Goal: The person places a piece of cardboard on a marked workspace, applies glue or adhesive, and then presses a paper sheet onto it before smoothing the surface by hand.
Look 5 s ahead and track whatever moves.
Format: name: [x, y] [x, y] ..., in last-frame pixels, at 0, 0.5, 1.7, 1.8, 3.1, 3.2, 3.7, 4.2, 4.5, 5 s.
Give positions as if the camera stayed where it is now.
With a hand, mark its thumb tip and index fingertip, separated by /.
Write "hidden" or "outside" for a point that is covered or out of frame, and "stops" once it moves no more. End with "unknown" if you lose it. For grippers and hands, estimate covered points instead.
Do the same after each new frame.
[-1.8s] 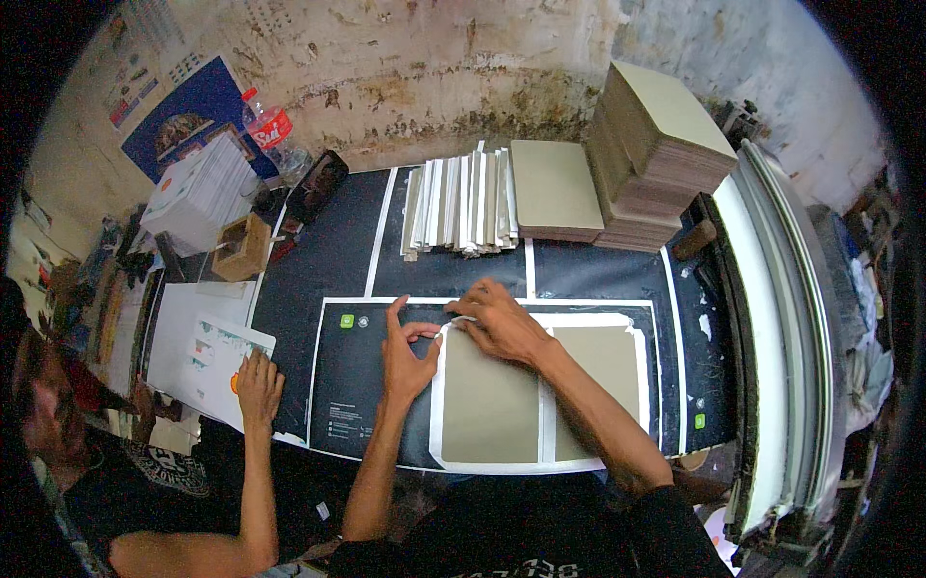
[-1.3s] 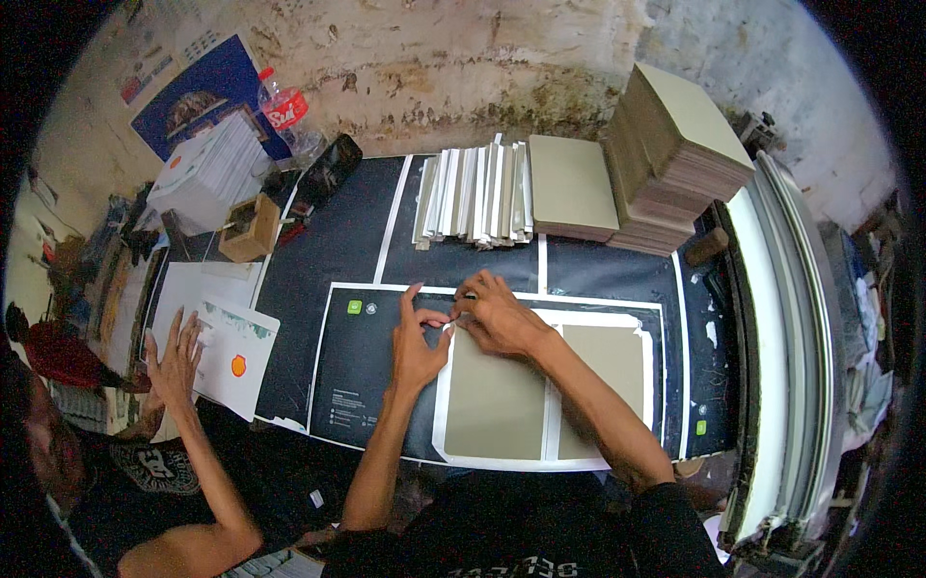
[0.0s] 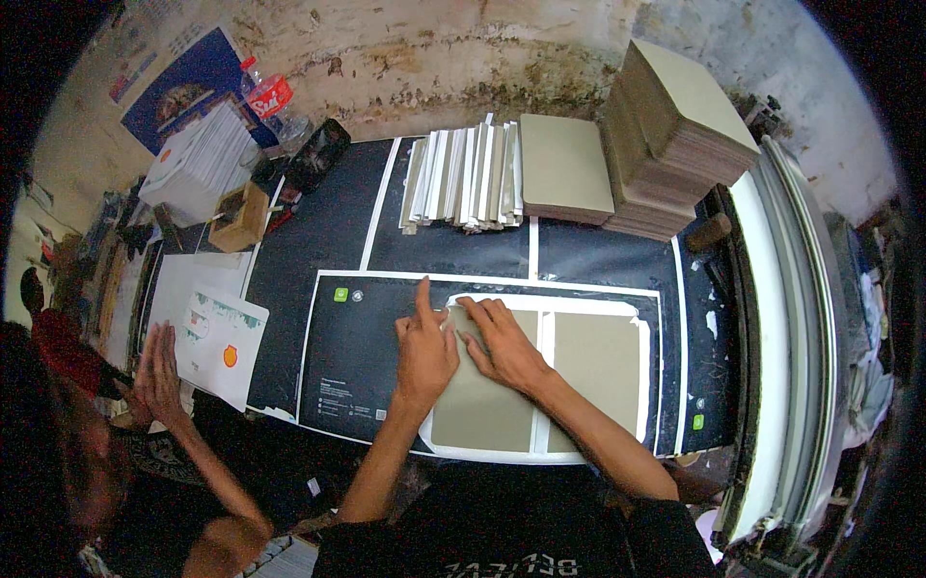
left hand: [450, 328]/[424, 281] [450, 342]/[429, 297] [440, 313]/[419, 266] [440, 313]/[416, 266] [458, 347]/[435, 293] [461, 353]/[431, 302] [471, 376]/[428, 301] [477, 369]/[446, 304] [466, 378]/[433, 336] [399, 444]/[405, 465]
right hand: [470, 338]/[464, 297] [483, 334]/[476, 284] [466, 315]/[457, 300] [466, 316]/[459, 302] [476, 324]/[474, 264] [480, 322]/[465, 266] [467, 338]/[451, 282] [483, 311]/[473, 273] [473, 324]/[457, 281] [447, 349]/[433, 294]

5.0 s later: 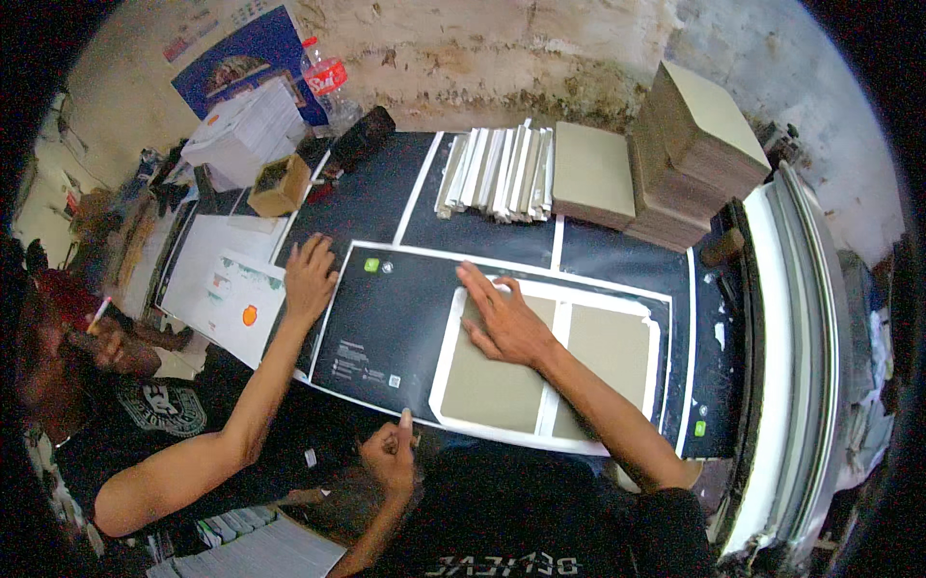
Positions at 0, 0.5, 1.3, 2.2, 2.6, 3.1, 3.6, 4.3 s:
grey cardboard book cover with white paper edges: [554, 370] [558, 382] [540, 306] [503, 346] stops
left hand: [410, 413]/[412, 436] [481, 426]/[478, 414] [412, 341]/[400, 303] [426, 190]/[411, 168] [419, 149]/[410, 126] [420, 150]/[415, 126] stops
right hand: [469, 325]/[464, 270] [475, 359]/[438, 308] [679, 244]/[674, 181] [623, 279]/[642, 262] stops

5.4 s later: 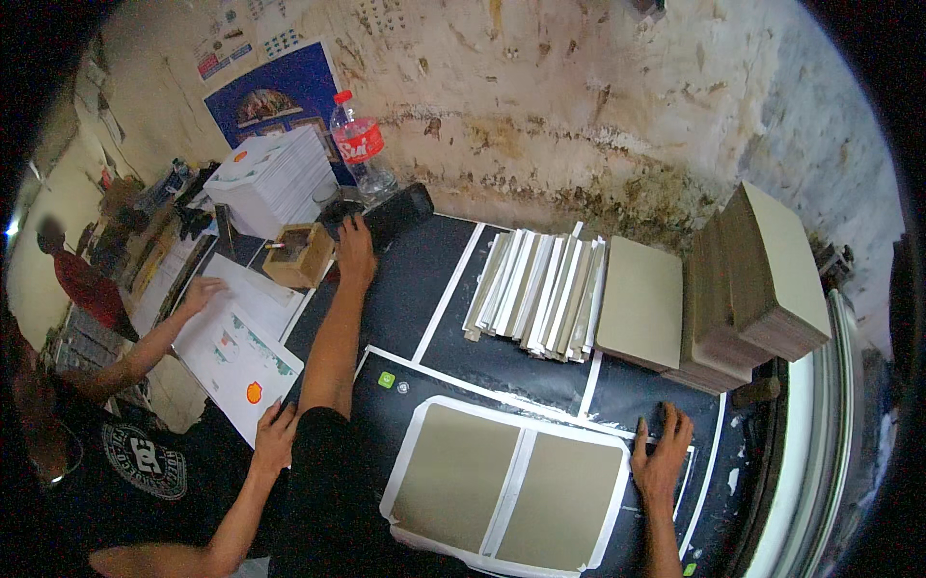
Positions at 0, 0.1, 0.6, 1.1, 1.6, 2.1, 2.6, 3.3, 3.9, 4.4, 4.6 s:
left hand: [370, 252]/[359, 211] [377, 255]/[362, 209] [434, 294]/[420, 267] [514, 407]/[510, 377] [467, 256]/[453, 234] [471, 235]/[458, 212] [471, 237]/[455, 212] [462, 238]/[434, 213] [451, 234]/[411, 220] [438, 238]/[405, 228] [546, 344]/[539, 328]

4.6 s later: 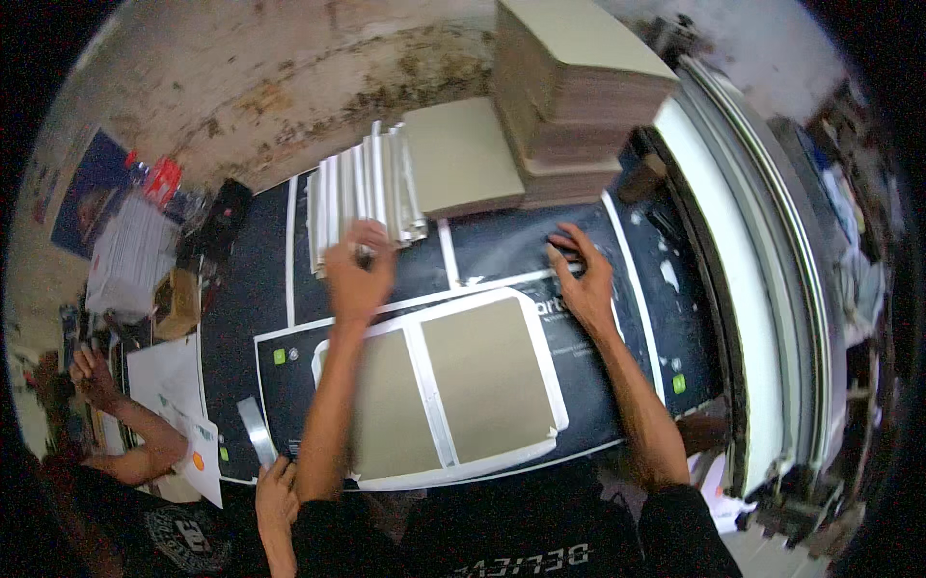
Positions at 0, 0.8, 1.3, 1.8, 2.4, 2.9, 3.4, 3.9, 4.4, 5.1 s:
left hand: [383, 242]/[370, 231] [506, 305]/[498, 273] [500, 294]/[494, 251] [507, 305]/[518, 253] [506, 302]/[516, 250] [513, 353]/[517, 285] [509, 310]/[517, 254] [505, 304]/[513, 255] [502, 320]/[519, 275] [509, 344]/[512, 290]
right hand: [551, 253]/[561, 226] [525, 303]/[522, 288] [524, 304]/[520, 288] [531, 305]/[524, 286] [527, 302]/[526, 290] stops

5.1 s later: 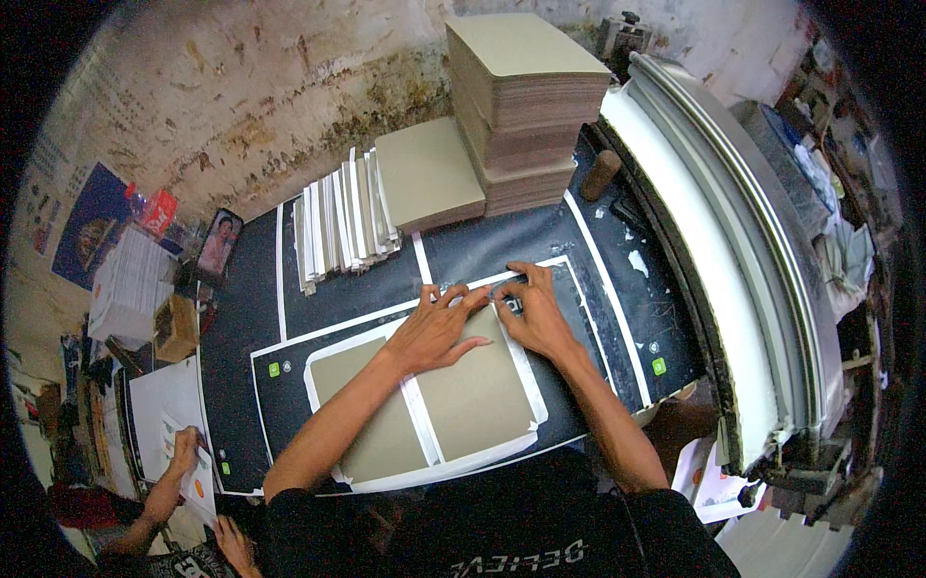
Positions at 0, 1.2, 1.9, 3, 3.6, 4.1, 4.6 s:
grey cardboard book cover with white paper edges: [415, 400] [416, 399] [414, 398] [415, 402] [414, 399] [414, 401] [462, 377]
left hand: [485, 343]/[482, 292] [474, 331]/[486, 287] [466, 332]/[486, 308] [467, 333]/[483, 304] [467, 338]/[475, 311] [441, 400]/[433, 356] [467, 368]/[446, 325]
right hand: [502, 306]/[500, 295] [534, 292]/[543, 262] [535, 302]/[541, 272] [521, 303]/[527, 265] [499, 335]/[500, 273] [488, 336]/[495, 276] [468, 322]/[465, 269]

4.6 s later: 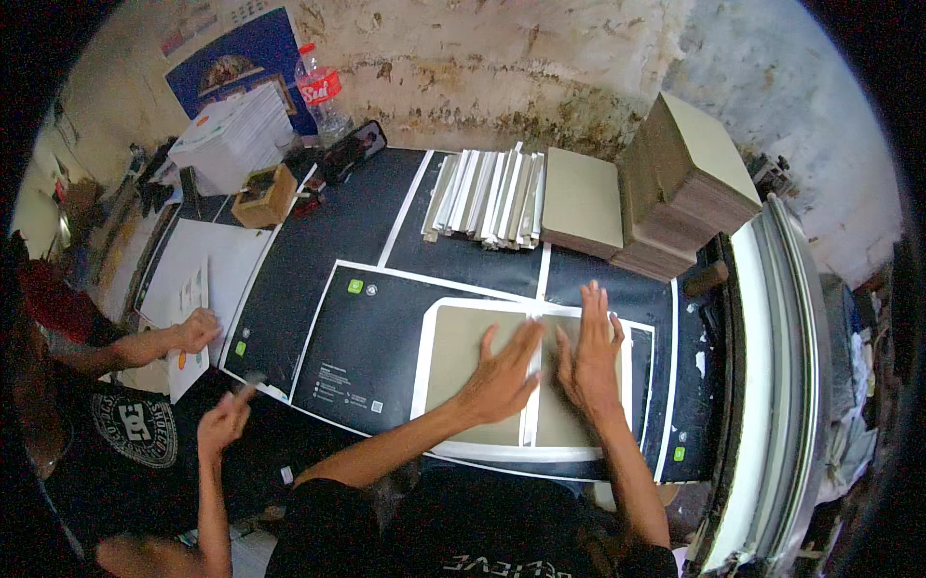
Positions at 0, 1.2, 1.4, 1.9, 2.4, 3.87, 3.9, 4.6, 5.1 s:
left hand: [536, 378]/[539, 332] [399, 175]/[397, 144] [395, 171]/[383, 141] [398, 165]/[378, 138] [396, 166]/[375, 137] [406, 160]/[379, 136] [406, 160]/[378, 136] [407, 162]/[388, 141] [400, 165]/[373, 149]
right hand: [561, 339]/[585, 295] [564, 355]/[603, 311] [570, 359]/[611, 320] [571, 359]/[590, 338] stops

